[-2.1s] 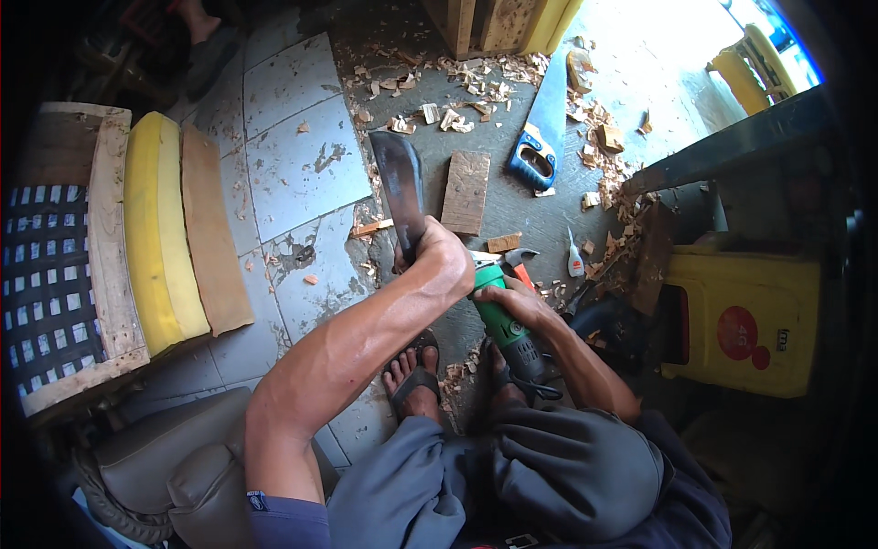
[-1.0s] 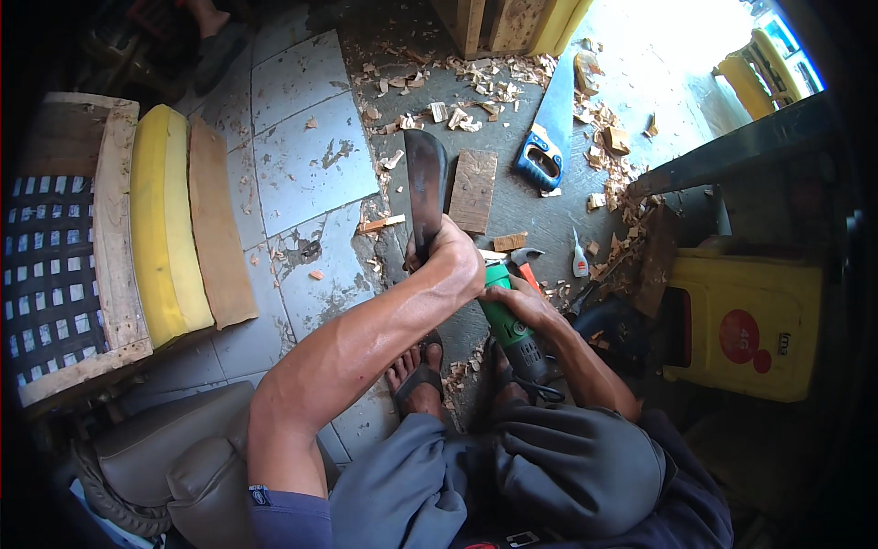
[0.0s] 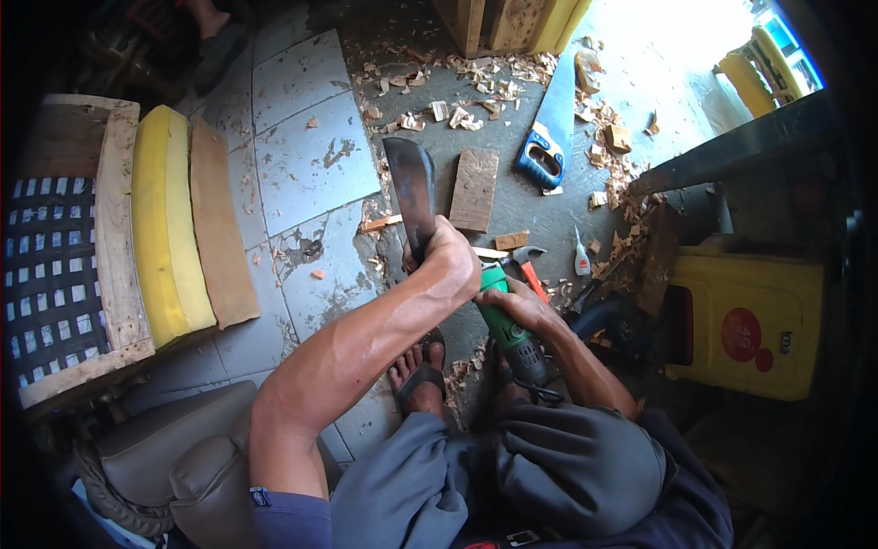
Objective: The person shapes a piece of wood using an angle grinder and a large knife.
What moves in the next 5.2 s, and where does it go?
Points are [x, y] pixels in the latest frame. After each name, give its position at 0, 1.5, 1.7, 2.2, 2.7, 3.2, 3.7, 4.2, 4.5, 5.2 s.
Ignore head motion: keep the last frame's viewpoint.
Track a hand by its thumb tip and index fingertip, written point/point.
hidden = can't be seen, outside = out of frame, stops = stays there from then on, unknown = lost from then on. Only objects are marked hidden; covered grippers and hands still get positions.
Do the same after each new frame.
large knife with wooden handle: [418, 226] [414, 235] [411, 234] [359, 267] [349, 292] [343, 309] [341, 331] [346, 337] [354, 346] [336, 311]
green angle grinder: [503, 321] [503, 320] [501, 320] [485, 318] [486, 317] [476, 314] [474, 313] [476, 315] [478, 318] [498, 318]
left hand: [433, 281]/[426, 272] [430, 279]/[427, 274] [431, 278]/[426, 275] [414, 283]/[406, 286] [403, 293]/[397, 300] [401, 302]/[394, 306] [391, 307]/[378, 309] [395, 311]/[381, 310] [397, 310]/[384, 309] [368, 305]/[366, 309]
right hand: [484, 298]/[486, 291] [480, 290]/[482, 294] [478, 289]/[481, 293] [468, 287]/[470, 291] [463, 287]/[467, 293] [461, 284]/[462, 290] [459, 284]/[460, 291] [461, 287]/[461, 294] [461, 289]/[462, 293] [487, 292]/[482, 294]

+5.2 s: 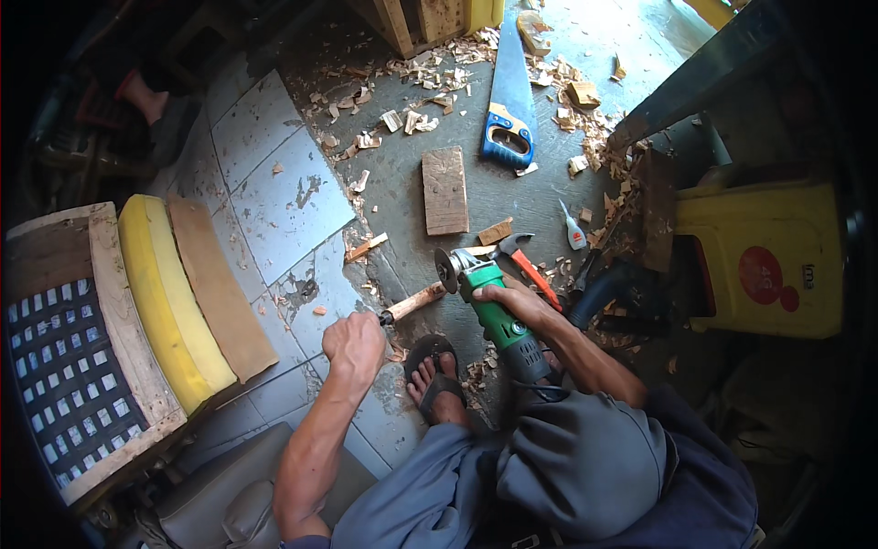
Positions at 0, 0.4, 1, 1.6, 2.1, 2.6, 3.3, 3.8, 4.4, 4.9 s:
large knife with wooden handle: [339, 344] [339, 353] [340, 353] [345, 354] [348, 359] [353, 357] [353, 357] [352, 358] stops
left hand: [367, 332]/[367, 335] [370, 336]/[369, 339] [368, 339]/[368, 341] [367, 343]/[365, 344] [370, 350]/[367, 351] [366, 354]/[366, 352] [366, 354]/[368, 352] [370, 354]/[368, 355] stops
right hand: [477, 294]/[477, 294] [476, 303]/[478, 296] [478, 304]/[483, 295] [480, 301]/[484, 294] [485, 300]/[487, 291] [488, 299]/[488, 292] [490, 302]/[490, 300] [490, 306]/[492, 296] stops

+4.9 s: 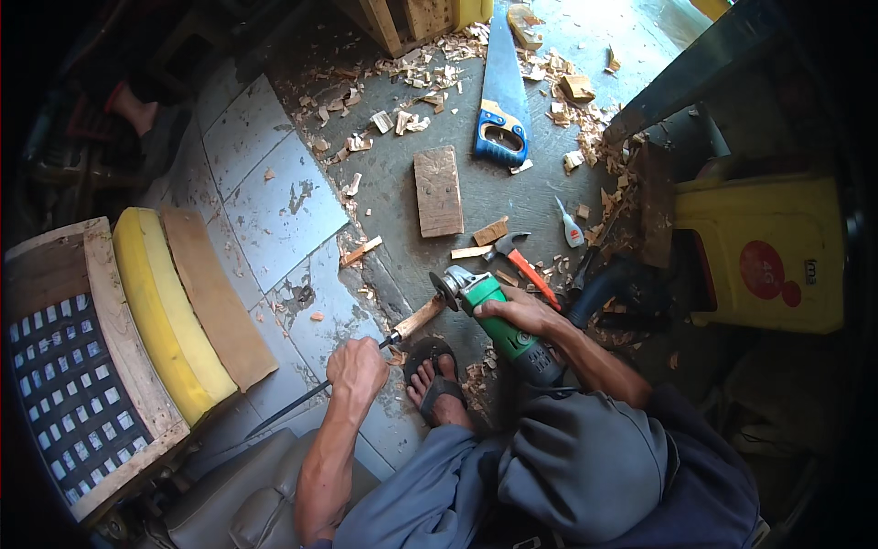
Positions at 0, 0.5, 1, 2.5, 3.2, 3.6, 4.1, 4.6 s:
large knife with wooden handle: [348, 369] [350, 358] [354, 357] [357, 357] [360, 354] [364, 340] [381, 323] [388, 310]
green angle grinder: [501, 323] [500, 315] [500, 318] [492, 316] [499, 318] [516, 300] [539, 301] [536, 304]
left hand: [371, 358]/[369, 358] [367, 356]/[365, 355] [369, 353]/[365, 352] [366, 360]/[369, 354] [374, 355]/[372, 353] [375, 326]/[363, 323] [421, 312]/[413, 295] [435, 291]/[423, 289]
right hand: [480, 308]/[483, 298] [481, 300]/[482, 291] [481, 304]/[481, 297] [472, 301]/[476, 296] [482, 300]/[480, 306] [506, 285]/[500, 289] [534, 294]/[528, 272] [532, 304]/[514, 276]

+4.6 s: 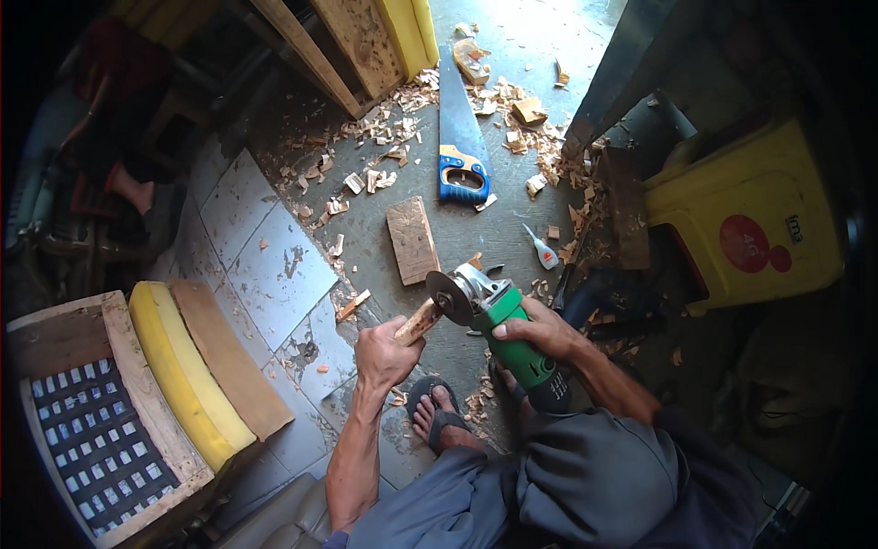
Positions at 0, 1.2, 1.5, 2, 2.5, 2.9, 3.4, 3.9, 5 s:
large knife with wooden handle: [379, 357] [384, 361] [383, 357] [377, 357] [361, 371] [347, 363] [346, 352] [345, 349] [373, 351]
left hand: [419, 335]/[409, 334] [413, 322]/[403, 322] [411, 319]/[402, 320] [406, 320]/[396, 320] [402, 323]/[394, 326] [398, 319]/[392, 323] [402, 314]/[399, 320] [408, 314]/[398, 321] [411, 312]/[400, 318]

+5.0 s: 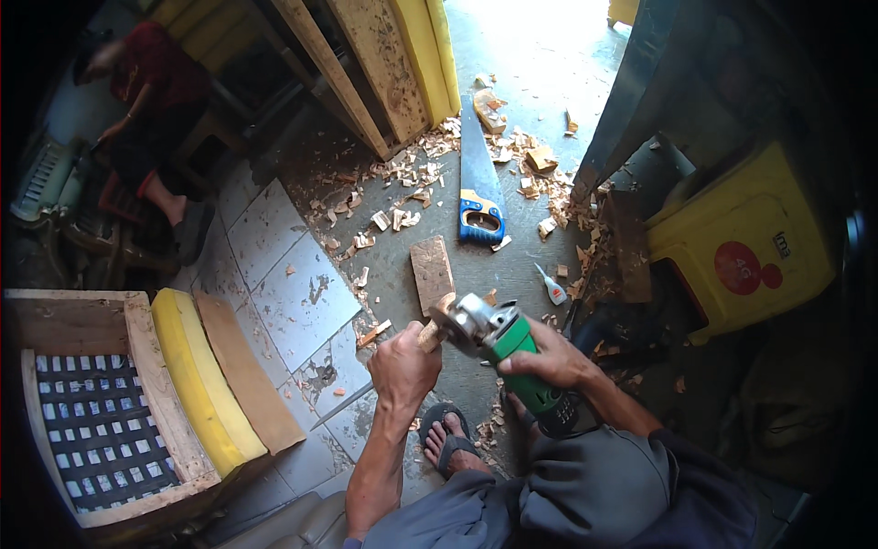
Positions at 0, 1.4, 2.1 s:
large knife with wooden handle: [395, 368] [389, 362] [378, 360]
green angle grinder: [513, 357] [530, 351] [531, 347]
right hand: [503, 360]/[496, 324] [522, 360]/[512, 329] [519, 357]/[512, 323]

